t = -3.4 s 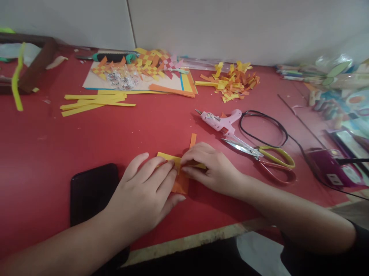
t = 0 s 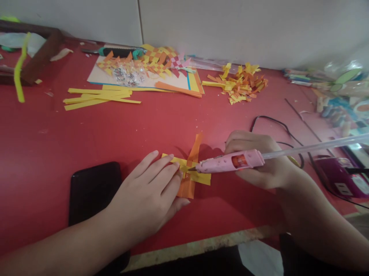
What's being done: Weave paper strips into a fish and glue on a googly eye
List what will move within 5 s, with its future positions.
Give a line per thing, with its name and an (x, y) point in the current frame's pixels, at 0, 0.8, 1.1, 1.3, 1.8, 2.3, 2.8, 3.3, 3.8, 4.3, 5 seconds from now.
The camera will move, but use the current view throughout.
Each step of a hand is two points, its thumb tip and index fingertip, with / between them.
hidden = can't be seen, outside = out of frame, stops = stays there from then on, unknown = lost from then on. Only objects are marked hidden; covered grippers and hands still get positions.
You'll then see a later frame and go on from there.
pink hot glue gun: (231, 163) (231, 158) (229, 156) (227, 157) (241, 119) (236, 120) stops
left hand: (188, 194)/(182, 174) (188, 194)/(182, 174) (188, 195)/(182, 173) (188, 195)/(183, 173) (188, 194)/(182, 174) (190, 195)/(184, 172) (190, 199)/(182, 176) (190, 197)/(185, 173) (179, 170)/(180, 168) (172, 170)/(179, 169) (181, 170)/(184, 168)
right hand: (231, 162)/(237, 168) (234, 159)/(239, 164) (236, 159)/(246, 163) (234, 157)/(243, 160) (246, 123)/(241, 122) (208, 139)/(204, 128) (199, 162)/(190, 162) (198, 175)/(188, 174) (198, 180)/(187, 178) (199, 168)/(190, 165) (200, 166)/(190, 158)

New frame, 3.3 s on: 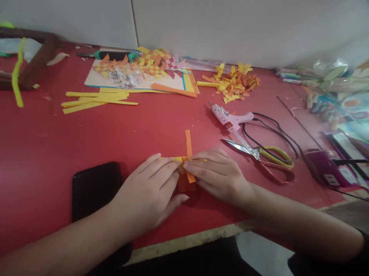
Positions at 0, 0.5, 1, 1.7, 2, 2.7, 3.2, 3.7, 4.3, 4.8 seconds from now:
left hand: (187, 192)/(182, 170) (177, 167)/(178, 166) (170, 168)/(176, 167) (178, 167)/(182, 165) (177, 170)/(179, 170) (177, 169)/(181, 167) (178, 169)/(181, 167) (178, 170)/(182, 166) (179, 169)/(179, 166) (179, 169)/(184, 161)
right hand: (194, 171)/(185, 171) (195, 176)/(185, 174) (195, 165)/(186, 162) (197, 163)/(187, 156) (196, 159)/(187, 159) (193, 167)/(186, 164) (194, 167)/(185, 165) (195, 167)/(186, 165) (194, 173)/(187, 172) (193, 175)/(191, 176)

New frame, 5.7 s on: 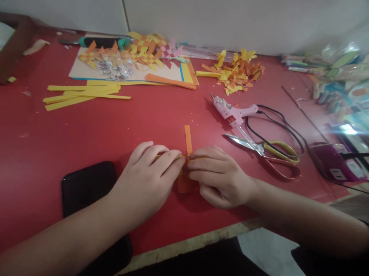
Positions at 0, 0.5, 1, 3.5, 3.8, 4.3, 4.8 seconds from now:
yellow and orange woven paper strips: (185, 168) (183, 166) (179, 166) (178, 160) stops
pink hot glue gun: (232, 111) (232, 111) (232, 111) (225, 148) (224, 147) (216, 142) (218, 152)
left hand: (174, 171)/(183, 159) (173, 169)/(175, 164) (171, 167)/(162, 155) (183, 207)/(176, 180) stops
right hand: (202, 178)/(189, 179) (203, 175)/(188, 172) (198, 176)/(182, 168) (232, 151)/(240, 154) (230, 150)/(234, 154) (227, 142)/(238, 140) (223, 150)/(232, 153)

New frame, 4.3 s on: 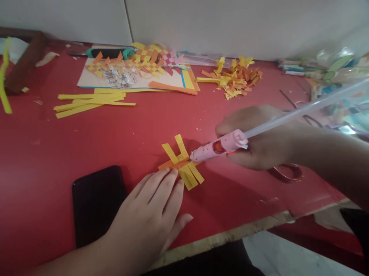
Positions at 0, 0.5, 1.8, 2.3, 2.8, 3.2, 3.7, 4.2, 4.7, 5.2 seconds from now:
pink hot glue gun: (220, 146) (222, 155) (211, 154) (219, 143) (226, 134) (231, 127) stops
left hand: (187, 208)/(181, 182) (187, 209)/(181, 183) (190, 212)/(183, 184) (191, 213)/(184, 184) (187, 206)/(183, 181) (186, 205)/(182, 180) (180, 200)/(179, 174) (164, 168)/(176, 161) (166, 179)/(180, 164) (168, 178)/(184, 164)
right hand: (229, 146)/(241, 144) (226, 154)/(235, 157) (220, 154)/(232, 151) unknown

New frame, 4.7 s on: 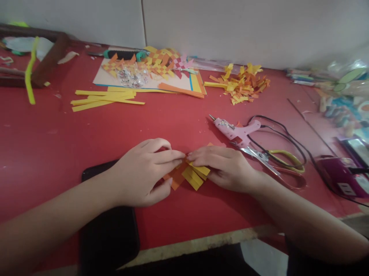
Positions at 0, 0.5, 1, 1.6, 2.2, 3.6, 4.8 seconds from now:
left hand: (169, 176)/(183, 163) (172, 175)/(187, 163) (173, 179)/(187, 164) (173, 180)/(188, 164) (171, 171)/(185, 151) (172, 178)/(177, 178) (177, 187)/(181, 174)
right hand: (203, 164)/(193, 168) (204, 171)/(195, 174) (207, 173)/(191, 169) (204, 168)/(191, 167) (202, 168)/(193, 169) (196, 186)/(193, 183) (202, 168)/(194, 169)

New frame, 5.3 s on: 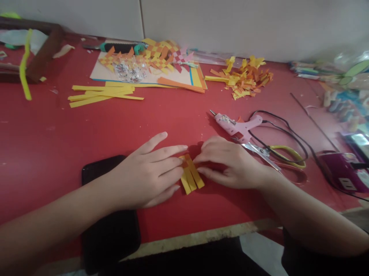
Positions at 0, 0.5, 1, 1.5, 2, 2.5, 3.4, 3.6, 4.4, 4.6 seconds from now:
yellow and orange woven paper strips: (188, 172) (186, 177) (188, 178) (188, 175) (192, 168) (192, 169) (189, 166) (187, 165) stops
left hand: (178, 183)/(183, 173) (181, 186)/(175, 180) (180, 188)/(183, 178) (182, 189)/(187, 173) (181, 190)/(186, 174) (181, 193)/(186, 176) (181, 191)/(187, 166) (183, 187)/(184, 163) (186, 199)/(185, 161) (186, 198)/(185, 160)
right hand: (200, 168)/(195, 167) (186, 190)/(187, 175) (188, 164)/(184, 156) (200, 158)/(202, 137) (201, 136)/(200, 137) (237, 93)/(231, 106) (200, 172)/(191, 168) (198, 174)/(189, 166) (198, 178)/(186, 166) (197, 179)/(183, 167)

